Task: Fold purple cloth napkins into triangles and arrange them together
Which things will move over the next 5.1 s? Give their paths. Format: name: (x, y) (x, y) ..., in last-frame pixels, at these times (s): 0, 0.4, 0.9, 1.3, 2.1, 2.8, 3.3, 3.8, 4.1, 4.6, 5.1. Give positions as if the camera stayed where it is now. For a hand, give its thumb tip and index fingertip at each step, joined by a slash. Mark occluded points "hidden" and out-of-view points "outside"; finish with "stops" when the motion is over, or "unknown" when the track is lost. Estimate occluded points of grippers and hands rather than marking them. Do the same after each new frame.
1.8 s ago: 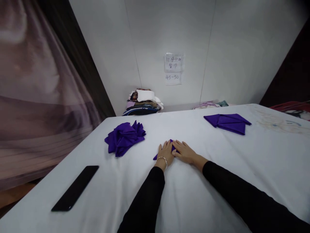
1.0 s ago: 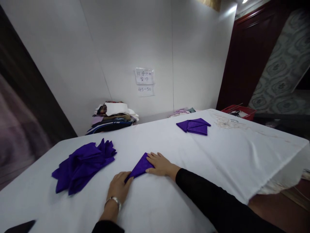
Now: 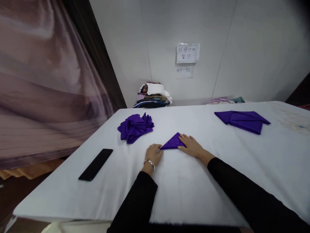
purple cloth napkin: (176, 142) (176, 142) (176, 142) (176, 142) (176, 142) (179, 142) (182, 141) (183, 141) (183, 141) (179, 141) (179, 140)
left hand: (161, 151)/(162, 146) (160, 150)/(162, 149) (162, 150)/(163, 148) (160, 150)/(163, 149) (160, 150)/(164, 150) (185, 142)/(182, 135) (187, 145)/(181, 136) unknown

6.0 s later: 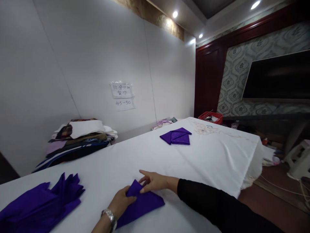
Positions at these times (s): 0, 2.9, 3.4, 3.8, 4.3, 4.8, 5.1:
purple cloth napkin: (140, 203) (196, 141) stops
purple cloth napkin: (36, 203) (36, 203) (36, 203) (36, 203) (36, 203) (36, 203) (33, 209)
right hand: (142, 196)/(140, 171) (198, 138)/(201, 138) (200, 141)/(199, 140) (199, 141)/(199, 140) (184, 146)/(183, 145) (170, 196)/(164, 190) (153, 218)/(145, 215)

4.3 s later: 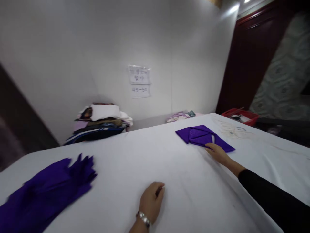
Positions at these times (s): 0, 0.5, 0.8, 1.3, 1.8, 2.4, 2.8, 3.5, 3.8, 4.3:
purple cloth napkin: (54, 179) (54, 179) (52, 183) (73, 179) (129, 220) (144, 227) outside outside outside outside
left hand: (163, 188)/(165, 187) (91, 203)/(96, 196) (63, 196)/(54, 183) (52, 166)/(59, 167) (119, 183)/(122, 195) (114, 188)/(110, 200) (112, 215)/(111, 217) (112, 224)/(116, 212) (113, 220)/(115, 211) (157, 226)/(157, 229)
right hand: (206, 149)/(205, 147) (183, 209)/(177, 199) outside/(152, 227) (144, 227)/(138, 216) outside/(137, 205) (166, 201)/(163, 200) (170, 194)/(167, 186) (167, 203)/(164, 203) (170, 194)/(168, 193) outside/(147, 221)

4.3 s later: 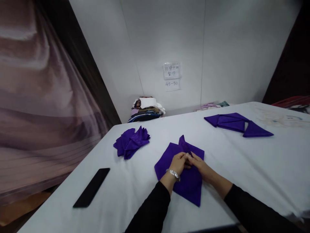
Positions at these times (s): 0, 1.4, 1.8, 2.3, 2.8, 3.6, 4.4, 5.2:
purple cloth napkin: (184, 172) (184, 152) (185, 151) (184, 156) (187, 161) (184, 148) (183, 151) (184, 153)
left hand: (190, 153)/(189, 157) (155, 157)/(153, 154) (167, 165)/(168, 167) (166, 162)/(166, 167) (168, 159)/(167, 161) (156, 118)/(155, 117) (141, 176)/(152, 169) (151, 173)/(153, 171)
right hand: (189, 156)/(184, 152) (218, 146)/(216, 142) (213, 165)/(208, 161) (217, 165)/(213, 165) (213, 173)/(206, 164) (205, 115)/(202, 113) (231, 172)/(222, 166) (230, 169)/(225, 167)

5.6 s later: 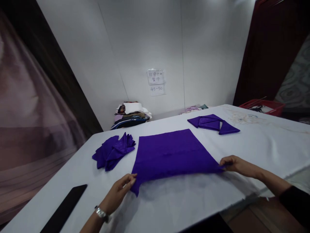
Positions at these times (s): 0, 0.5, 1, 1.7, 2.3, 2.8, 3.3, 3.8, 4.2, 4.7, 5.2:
purple cloth napkin: (170, 157) (173, 159) (171, 154) (171, 154) (172, 154) (171, 154) (168, 155) (165, 152) (164, 153) (166, 151) (169, 153)
left hand: (136, 180)/(136, 186) (139, 157)/(140, 162) unknown
right hand: (221, 169)/(220, 170) (206, 144)/(206, 146) (193, 137)/(193, 136) (194, 137)/(193, 133) (194, 137)/(194, 133) (194, 137)/(193, 133) (194, 137)/(193, 132) (178, 144)/(176, 138) (172, 144)/(172, 138) (180, 155)/(177, 146) (202, 153)/(201, 145)

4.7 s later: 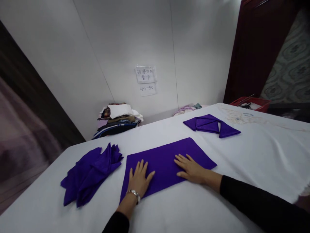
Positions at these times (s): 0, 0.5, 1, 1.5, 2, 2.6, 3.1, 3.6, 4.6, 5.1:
purple cloth napkin: (162, 166) (167, 167) (167, 166) (166, 167) (166, 167) (164, 163) (178, 166) (168, 165) (162, 175) (179, 167)
left hand: (150, 171)/(145, 162) (130, 188)/(128, 180) (134, 198)/(141, 185) (163, 198)/(157, 178) (141, 201)/(143, 187) (128, 189)/(135, 181) (118, 156)/(117, 152) (136, 153)/(133, 153) (124, 192)/(114, 180) (185, 155)/(177, 136)
right hand: (180, 171)/(175, 157) (206, 165)/(202, 154) (195, 179)/(187, 170) (166, 212)/(159, 185) (210, 176)/(202, 162) (207, 164)/(199, 164) (207, 129)/(205, 128) (189, 135)/(188, 132) (169, 186)/(163, 173) (188, 146)/(178, 148)

